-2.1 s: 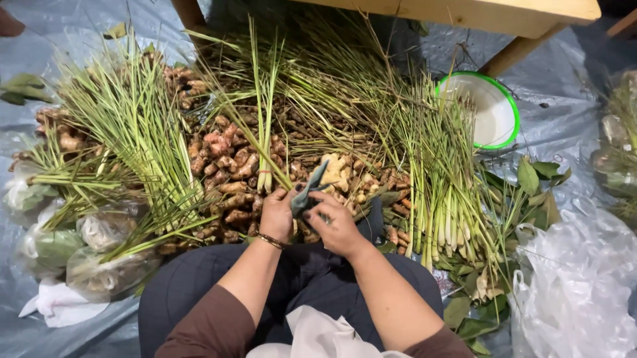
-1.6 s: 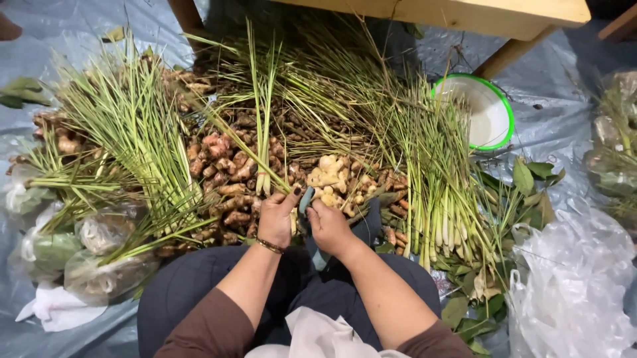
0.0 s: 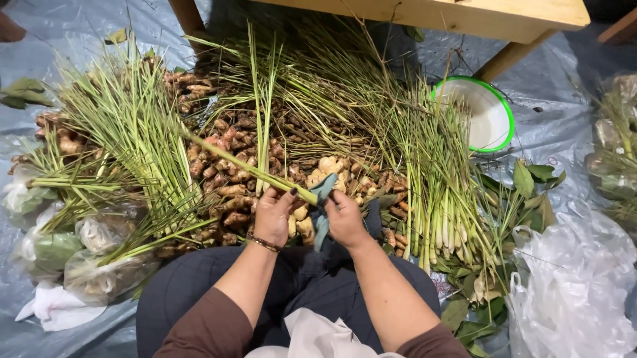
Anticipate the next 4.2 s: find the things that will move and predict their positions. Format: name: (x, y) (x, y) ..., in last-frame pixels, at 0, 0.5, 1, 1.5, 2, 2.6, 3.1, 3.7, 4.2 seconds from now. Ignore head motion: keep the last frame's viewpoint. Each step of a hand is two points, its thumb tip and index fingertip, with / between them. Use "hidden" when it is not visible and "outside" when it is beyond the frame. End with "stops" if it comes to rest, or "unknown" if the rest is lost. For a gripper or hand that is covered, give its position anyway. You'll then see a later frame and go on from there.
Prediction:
blue-grey cloth: (321, 204) (319, 208) (313, 202) (332, 189) (336, 191) (340, 185) (323, 184) (282, 238) (372, 173)
lemongrass stalk: (249, 168) (235, 158) (258, 157) (263, 231) (264, 266) (244, 214) (252, 179) (248, 166) (281, 137)
left hand: (294, 192)/(290, 184) (307, 196)/(305, 193) (303, 200)/(302, 195) (327, 212)/(329, 210) (319, 216)/(329, 215) (322, 211)/(323, 208) (295, 196)/(292, 195) (262, 189)/(261, 193) (288, 193)/(287, 186)
right hand: (325, 199)/(317, 203) (320, 196)/(315, 204) (310, 208)/(309, 205) (335, 184)/(332, 191) (343, 178)/(338, 187) (347, 176)/(341, 186) (319, 190)/(322, 192) (300, 241)/(308, 250) (385, 162)/(387, 161)

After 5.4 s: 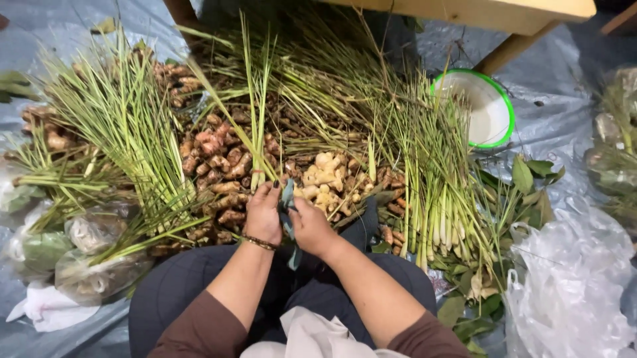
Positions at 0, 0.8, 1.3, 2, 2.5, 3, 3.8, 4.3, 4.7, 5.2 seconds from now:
blue-grey cloth: (289, 211) (313, 218) (310, 216) (419, 212) (409, 213) (402, 208) (342, 181) (340, 167) (288, 213) (304, 198)
lemongrass stalk: (242, 136) (250, 175) hidden (302, 181) (297, 177) (313, 176) stops
lemongrass stalk: hidden hidden hidden hidden hidden (403, 159) (344, 127) (288, 127) (287, 127) (331, 144)
left hand: (275, 182)/(277, 187) (291, 189)/(305, 194) (295, 214)/(305, 223) (299, 215)/(290, 206) (297, 218)/(289, 201) (305, 225)/(301, 204) (312, 214)/(318, 209) (293, 201)/(302, 209) (306, 217)/(316, 210) (315, 230)/(320, 241)
right hand: (284, 212)/(288, 210) (319, 194)/(311, 210) (316, 200)/(309, 218) (409, 204)/(417, 211) (404, 207)/(413, 209) (405, 195)/(407, 195) (360, 174)/(349, 170) (351, 176)/(344, 163) (295, 208)/(298, 192) (313, 192)/(309, 200)

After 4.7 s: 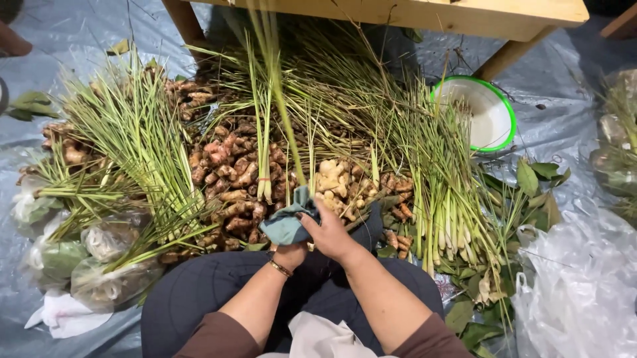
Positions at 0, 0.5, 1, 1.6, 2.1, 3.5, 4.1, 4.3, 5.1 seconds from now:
blue-grey cloth: (291, 219) (307, 203) (375, 175) (385, 174) (401, 170) (324, 199) (295, 216) (305, 209) (336, 187)
lemongrass stalk: (290, 134) (333, 150) (380, 192) (380, 203) (388, 215) (291, 162) (222, 186) (223, 186) (233, 243)
left hand: (309, 222)/(319, 216) (319, 236)/(323, 247) (339, 261)/(341, 259) (329, 273)/(324, 283) (327, 300)/(323, 310) (295, 202)/(302, 190) (215, 181)/(226, 182) (212, 182)/(225, 182) (312, 205)/(320, 206)
right hand: (297, 213)/(301, 198) (316, 198)/(312, 206) (386, 172)/(379, 171) (399, 170)/(388, 167) (415, 168)/(405, 168) (317, 201)/(318, 213) (299, 230)/(294, 223) (307, 220)/(308, 215) (341, 188)/(336, 201)

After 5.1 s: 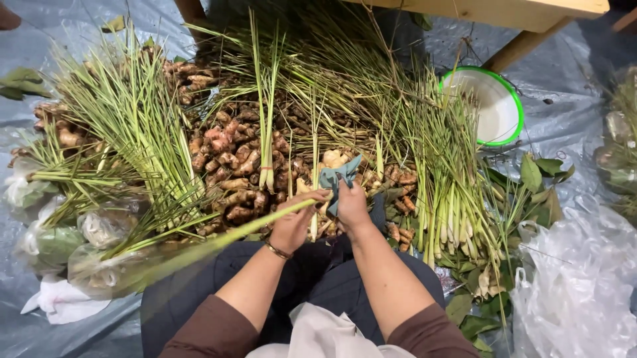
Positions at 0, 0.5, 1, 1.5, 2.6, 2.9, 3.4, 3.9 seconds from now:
blue-grey cloth: (337, 179) (300, 196) (312, 194) (319, 191) (421, 187) (418, 187) (427, 177) (383, 181)
lemongrass stalk: (234, 235) (219, 145) (219, 137) (242, 140) (321, 165) stops
lemongrass stalk: hidden hidden hidden hidden hidden hidden (439, 159) (376, 164)
left hand: (313, 197)/(322, 198) (276, 178)/(281, 177) (279, 180)/(284, 180) (286, 186)/(292, 186) (305, 205)/(305, 200) (310, 214)/(307, 205) (308, 207)/(307, 201) (325, 203)/(337, 208)
right hand: (343, 180)/(338, 193) (304, 209)/(303, 191) (303, 200)/(312, 223) (316, 197)/(324, 213) (422, 202)/(428, 201) (420, 205)/(424, 205) (424, 191)/(435, 193) (369, 181)/(373, 178)

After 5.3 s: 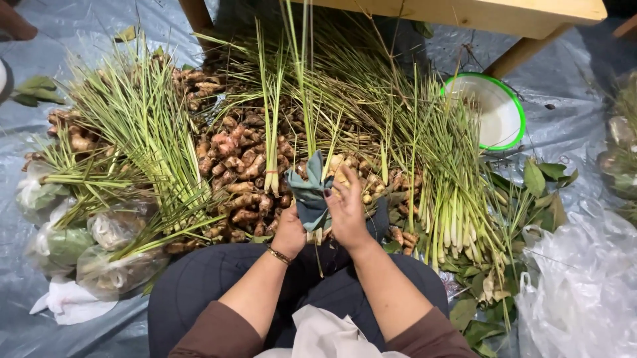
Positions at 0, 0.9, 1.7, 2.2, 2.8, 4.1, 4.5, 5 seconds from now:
blue-grey cloth: (311, 189) (311, 187) (355, 175) (372, 169) (431, 169) (307, 204) (300, 195) (321, 200)
lemongrass stalk: (310, 139) (336, 144) (374, 174) (379, 185) (409, 208) (254, 152) (231, 166) (226, 180)
left hand: (318, 210)/(316, 216) (324, 214)/(327, 212) (344, 239)/(338, 244) (343, 255)/(338, 252) (328, 272)/(322, 274) (284, 188)/(295, 189) (244, 173)/(253, 173) (208, 172)/(217, 170)
right hand: (328, 189)/(343, 166) (326, 195)/(316, 197) (374, 168)/(368, 175) (390, 166)/(382, 164) (453, 173)/(446, 166) (297, 209)/(313, 222) (304, 215)/(309, 222) (326, 202)/(314, 199)

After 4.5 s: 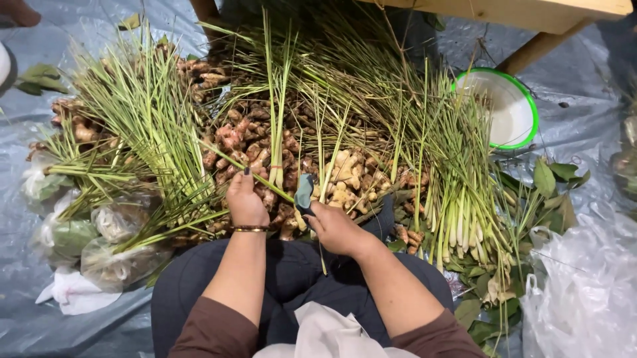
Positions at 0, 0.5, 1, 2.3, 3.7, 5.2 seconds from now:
blue-grey cloth: (304, 194) (325, 199) (307, 200) (324, 184) (325, 189) (300, 212)
lemongrass stalk: (321, 172) (321, 172) (321, 172) (321, 172) (332, 164) (304, 163)
lemongrass stalk: (234, 164) (229, 177) (235, 161) (256, 174) (327, 162) (309, 143)
left hand: (247, 171)/(256, 171) (211, 169)/(220, 168) (262, 172)/(273, 176) (296, 192)/(304, 198) (331, 225)/(319, 202) (322, 216)/(322, 216)
right hand: (307, 214)/(313, 221) (330, 201)/(318, 198) (307, 208)/(302, 203) (324, 203)/(326, 197) (320, 203)/(329, 206) (311, 232)/(301, 219)

